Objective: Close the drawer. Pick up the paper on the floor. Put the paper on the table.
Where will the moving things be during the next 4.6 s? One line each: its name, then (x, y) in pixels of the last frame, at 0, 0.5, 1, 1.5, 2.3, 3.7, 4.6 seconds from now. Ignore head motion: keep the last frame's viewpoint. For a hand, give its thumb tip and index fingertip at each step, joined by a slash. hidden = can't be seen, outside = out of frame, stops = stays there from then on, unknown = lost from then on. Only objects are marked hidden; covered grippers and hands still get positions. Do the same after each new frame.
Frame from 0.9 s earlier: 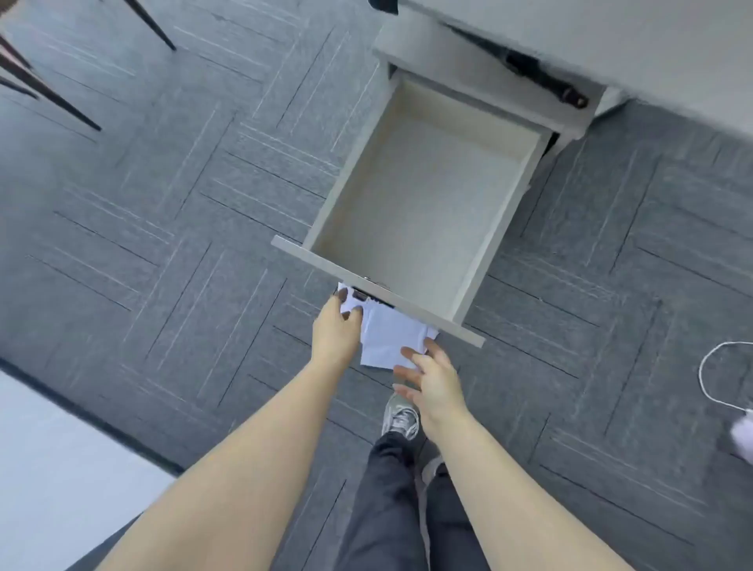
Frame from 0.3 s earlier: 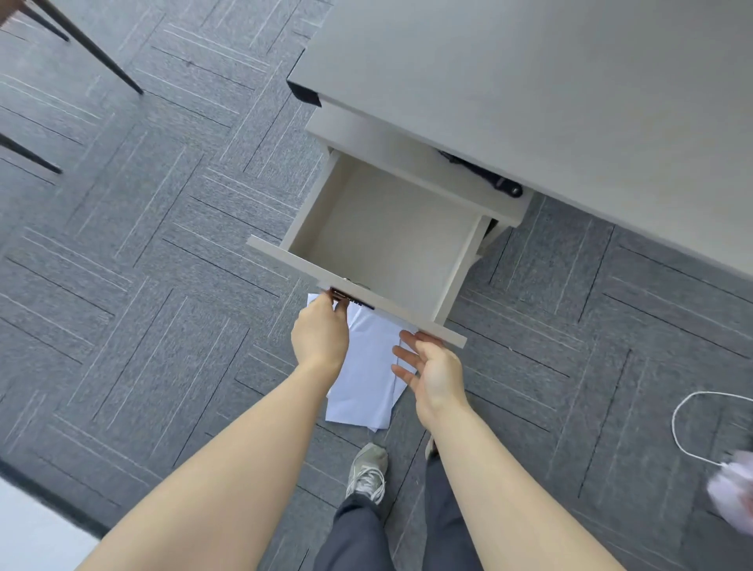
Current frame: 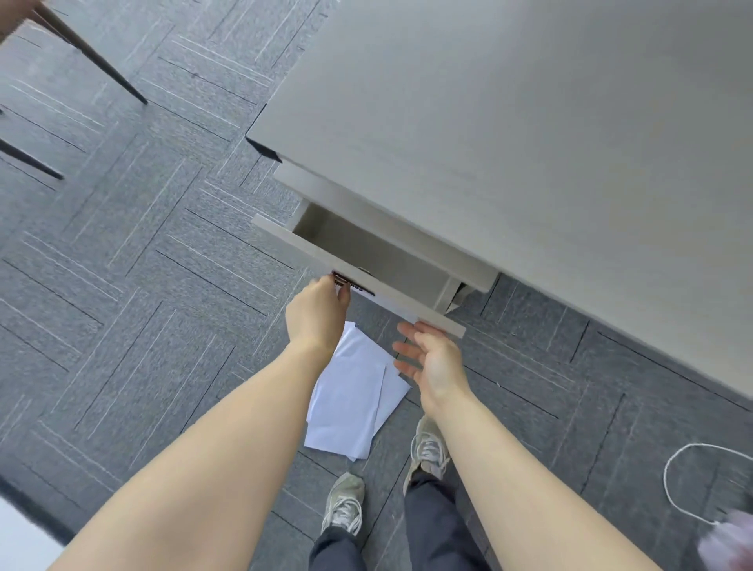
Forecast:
light gray drawer: (362, 273) (378, 251) (379, 253) (384, 253) (384, 253) (384, 253) hidden
stack of white paper sheets: (352, 393) (352, 393) (352, 393) (352, 393) (344, 381) outside (510, 49)
left hand: (342, 282)/(331, 290) (364, 245)/(349, 254) (360, 244)/(356, 260) (278, 373)/(279, 367) (318, 372)/(308, 369) unknown
right hand: (412, 333)/(411, 323) (431, 300)/(431, 284) (425, 298)/(428, 283) (367, 390)/(377, 377) (351, 391)/(370, 392) unknown

